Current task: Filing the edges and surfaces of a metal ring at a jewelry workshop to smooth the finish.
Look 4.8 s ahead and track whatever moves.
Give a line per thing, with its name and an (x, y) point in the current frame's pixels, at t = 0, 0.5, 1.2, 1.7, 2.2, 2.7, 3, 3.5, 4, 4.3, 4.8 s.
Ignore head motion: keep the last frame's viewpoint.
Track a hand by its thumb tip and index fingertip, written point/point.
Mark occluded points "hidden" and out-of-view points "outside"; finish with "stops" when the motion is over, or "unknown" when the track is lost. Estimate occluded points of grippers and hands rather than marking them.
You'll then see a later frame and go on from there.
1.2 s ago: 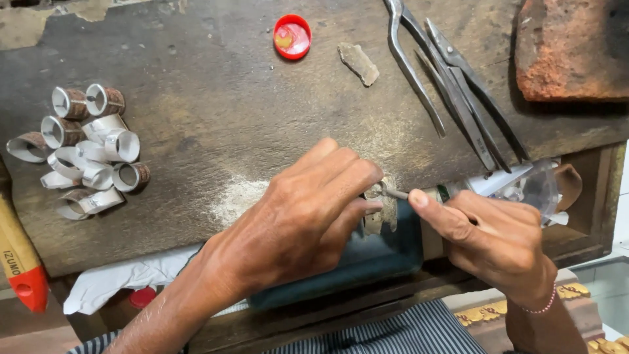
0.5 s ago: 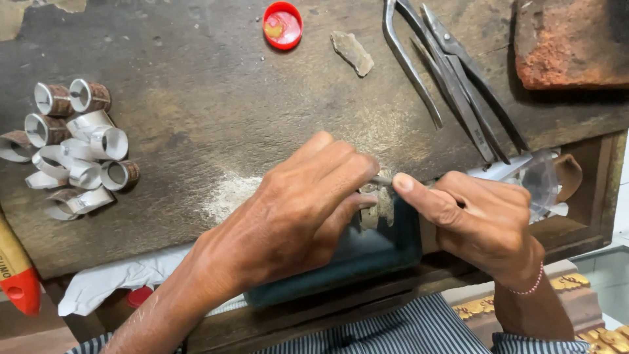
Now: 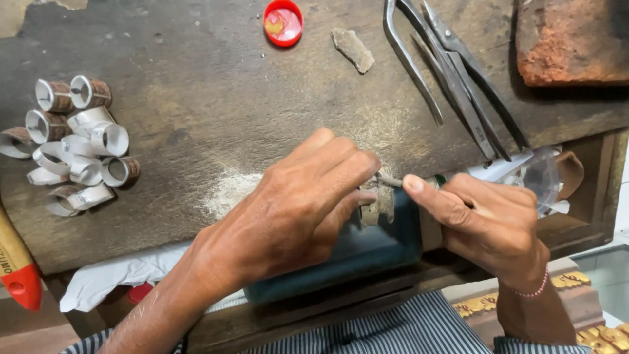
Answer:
left hand: (370, 190)/(360, 191) (369, 192)/(361, 192) (368, 190)/(365, 191) (369, 190)/(361, 192) (365, 191)/(358, 197) (369, 193)/(363, 194) (369, 191)/(364, 193) (374, 191)/(362, 198) (376, 190)/(364, 198) (379, 191)/(362, 202) (385, 192)/(363, 200)
right hand: (441, 199)/(413, 181) (447, 197)/(414, 185) (449, 185)/(402, 177) (437, 190)/(411, 178) (442, 192)/(412, 181) (432, 190)/(404, 180) (421, 201)/(408, 181) (429, 201)/(403, 183) (421, 206)/(403, 183) (429, 203)/(405, 183) (424, 230)/(410, 197)

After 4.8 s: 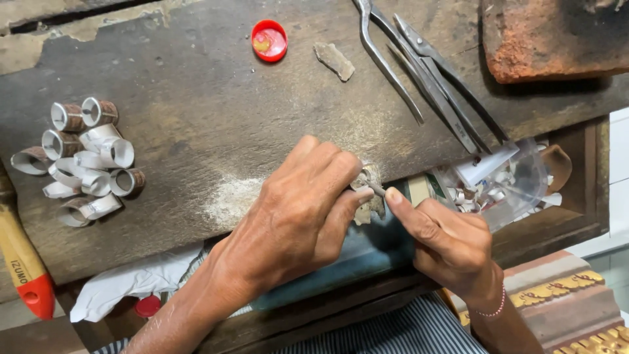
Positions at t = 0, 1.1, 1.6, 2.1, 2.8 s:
left hand: (366, 186)/(346, 194) (370, 184)/(363, 178) (369, 185)/(361, 182) stops
right hand: (412, 224)/(395, 194) (412, 210)/(390, 186) (420, 210)/(389, 185) (421, 208)/(393, 185) (431, 218)/(399, 196)

